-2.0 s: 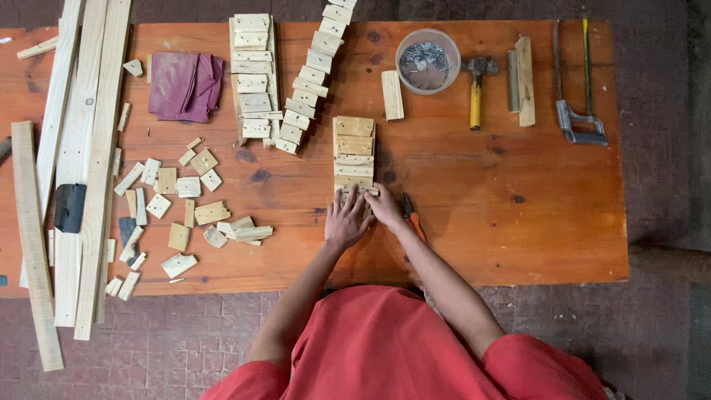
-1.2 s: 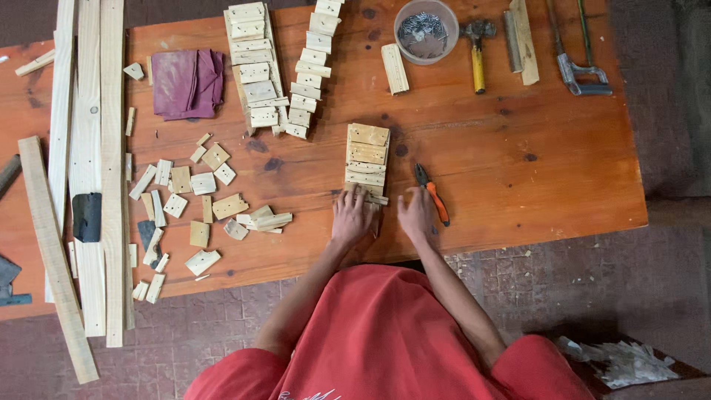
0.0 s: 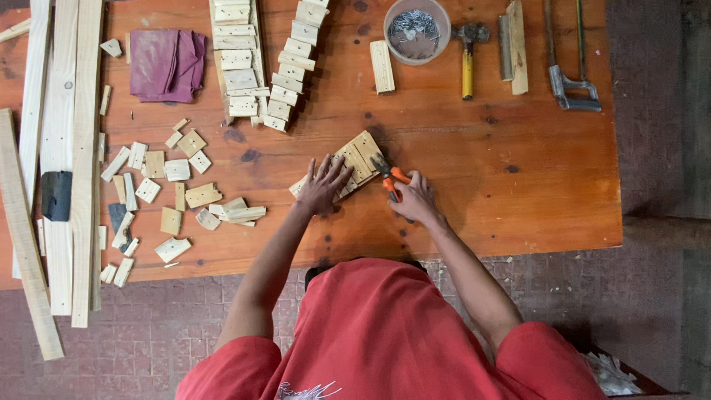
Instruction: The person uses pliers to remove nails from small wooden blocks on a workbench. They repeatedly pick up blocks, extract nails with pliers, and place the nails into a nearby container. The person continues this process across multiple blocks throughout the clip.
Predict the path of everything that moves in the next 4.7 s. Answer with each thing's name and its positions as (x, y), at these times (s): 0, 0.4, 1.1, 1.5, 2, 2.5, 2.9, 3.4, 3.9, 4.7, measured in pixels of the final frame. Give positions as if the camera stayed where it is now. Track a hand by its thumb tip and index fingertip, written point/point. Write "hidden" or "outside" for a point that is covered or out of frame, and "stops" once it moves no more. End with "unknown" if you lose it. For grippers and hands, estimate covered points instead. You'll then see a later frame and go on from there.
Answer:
orange-handled pliers: (390, 177) (387, 175) (387, 171) (387, 155) (389, 166) (411, 174) (407, 176) (407, 176) (405, 175) (405, 166)
left hand: (339, 212)/(354, 169) (373, 195)/(368, 158) (383, 198)/(368, 159) (382, 190)/(368, 159) (379, 159)/(379, 157) (368, 154)/(369, 153) (372, 156)/(376, 156) (389, 102)/(388, 102) (409, 48)/(409, 47) (358, 153)/(352, 143)
right hand: (387, 204)/(396, 192) (386, 202)/(393, 192) (389, 199)/(396, 185) (389, 185)/(396, 167) (393, 194)/(396, 178) (399, 199)/(409, 180) (400, 203)/(410, 188) (396, 199)/(408, 189) (397, 204)/(407, 192) (400, 184)/(407, 171)

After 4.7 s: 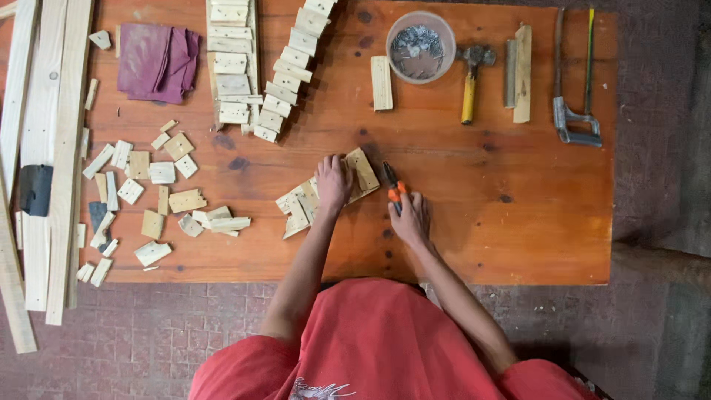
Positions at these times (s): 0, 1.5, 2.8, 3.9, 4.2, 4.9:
orange-handled pliers: (397, 190) (367, 172) stops
right hand: (391, 206)/(400, 192) (365, 194)/(372, 182) (360, 194)/(367, 178) (367, 190)/(375, 178) (367, 189)/(372, 175) (362, 185)/(370, 181)

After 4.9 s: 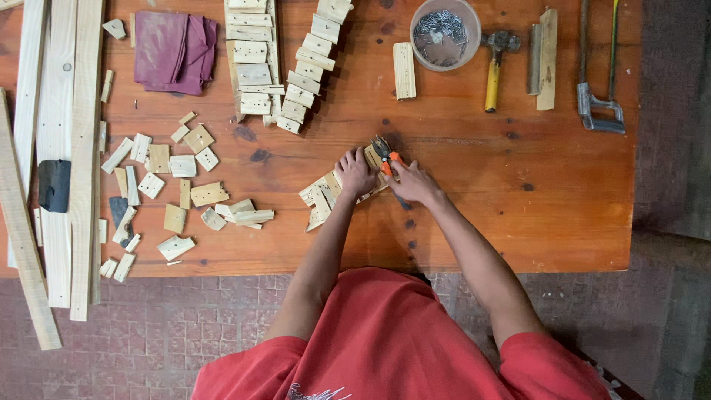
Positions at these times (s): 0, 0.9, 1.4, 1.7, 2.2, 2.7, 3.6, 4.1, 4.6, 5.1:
left hand: (379, 169)/(362, 149) (378, 169)/(363, 154) (380, 169)/(364, 151) (380, 168)/(364, 149) (378, 162)/(363, 151) (391, 163)/(364, 149) (384, 156)/(363, 150) stops
right hand: (385, 178)/(392, 173) (386, 193)/(393, 172) (387, 190)/(394, 169) (394, 190)/(398, 177) (410, 170)/(406, 161) (402, 169)/(404, 163) (396, 161)/(409, 168) (376, 181)/(405, 163) (382, 181)/(408, 162) (378, 190)/(405, 163)

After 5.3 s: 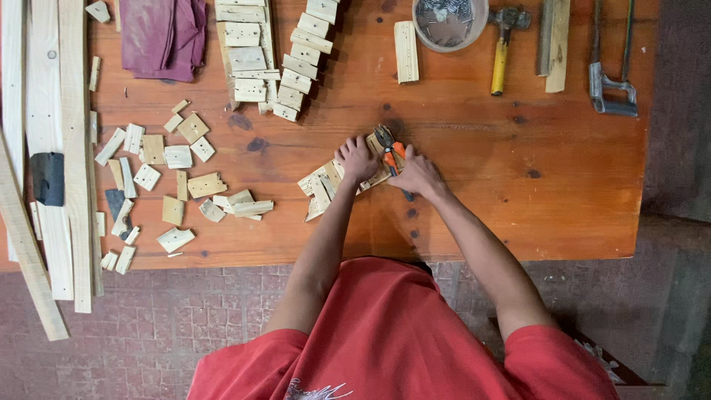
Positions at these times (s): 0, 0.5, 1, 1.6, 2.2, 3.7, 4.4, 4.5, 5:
orange-handled pliers: (392, 151) (392, 150) (394, 151) (401, 146) (409, 159) (436, 143) (432, 146) (429, 144) (433, 137)
tan rectangular wooden block: (381, 148) (381, 148) (381, 148) (381, 148) (381, 148) (381, 148) (393, 153) stops
left hand: (381, 147)/(364, 138) (382, 158)/(365, 137) (381, 158)/(364, 137) (382, 151)/(366, 132) (395, 139)/(395, 142) (432, 54)/(429, 56) (394, 114)/(393, 109) (387, 125)/(386, 121) (384, 137)/(385, 128)
right hand: (386, 178)/(409, 147) (385, 178)/(409, 148) (385, 179)/(409, 154) (396, 177)/(415, 154) (410, 180)/(409, 167) (433, 157)/(437, 159) (417, 162)/(422, 158) (417, 159)/(422, 154) (421, 153)/(425, 150)

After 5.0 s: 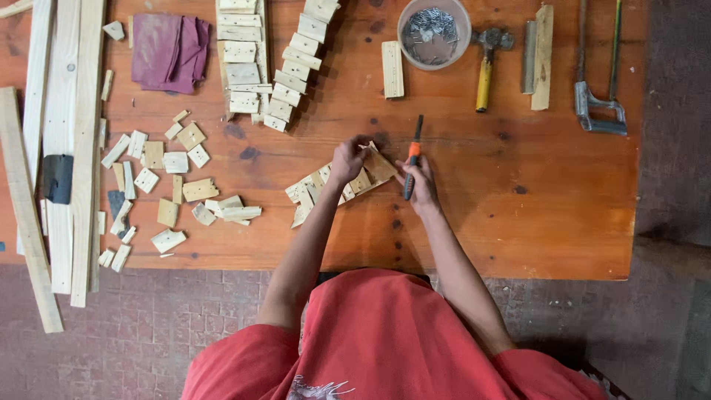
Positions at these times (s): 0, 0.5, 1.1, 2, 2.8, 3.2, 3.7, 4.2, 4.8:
orange-handled pliers: (414, 151) (394, 179) (342, 199) (321, 210) (347, 176) stops
tan rectangular wooden block: (378, 164) (344, 185) (245, 202) (239, 211) (224, 196) stops
left hand: (369, 150)/(370, 141) (333, 172)/(333, 165) (233, 190)/(233, 182) (237, 188)/(242, 183) (341, 208)/(337, 180) (346, 211)/(343, 180) (345, 212)/(344, 181) (338, 212)/(344, 183) (338, 210)/(346, 181)
right hand: (402, 166)/(407, 163) (388, 195)/(391, 189) (339, 217)/(340, 211) (309, 223)/(321, 215) (333, 203)/(350, 180) (341, 203)/(353, 182) (341, 203)/(351, 181) (336, 200)/(351, 179) (335, 202)/(354, 179)

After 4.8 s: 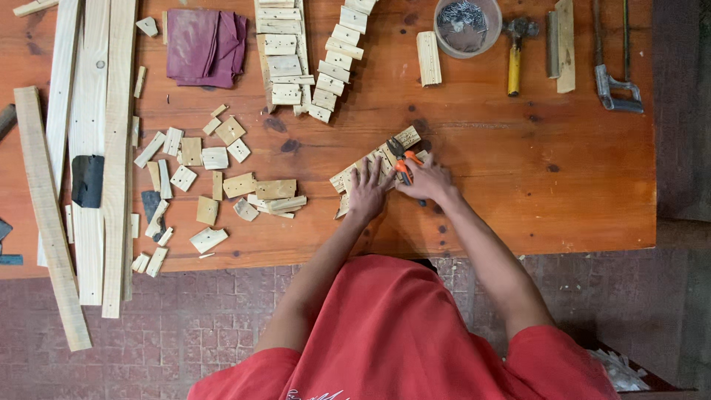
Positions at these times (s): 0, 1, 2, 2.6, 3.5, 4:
left hand: (386, 199)/(394, 169) (383, 190)/(384, 169) (403, 194)/(398, 169) (400, 199)/(398, 168) (392, 152)/(389, 143) (390, 151)/(390, 151)
right hand: (393, 187)/(406, 165) (404, 187)/(409, 168) (411, 185)/(411, 157) (410, 183)/(416, 160) (413, 185)/(417, 162) (406, 184)/(408, 177)

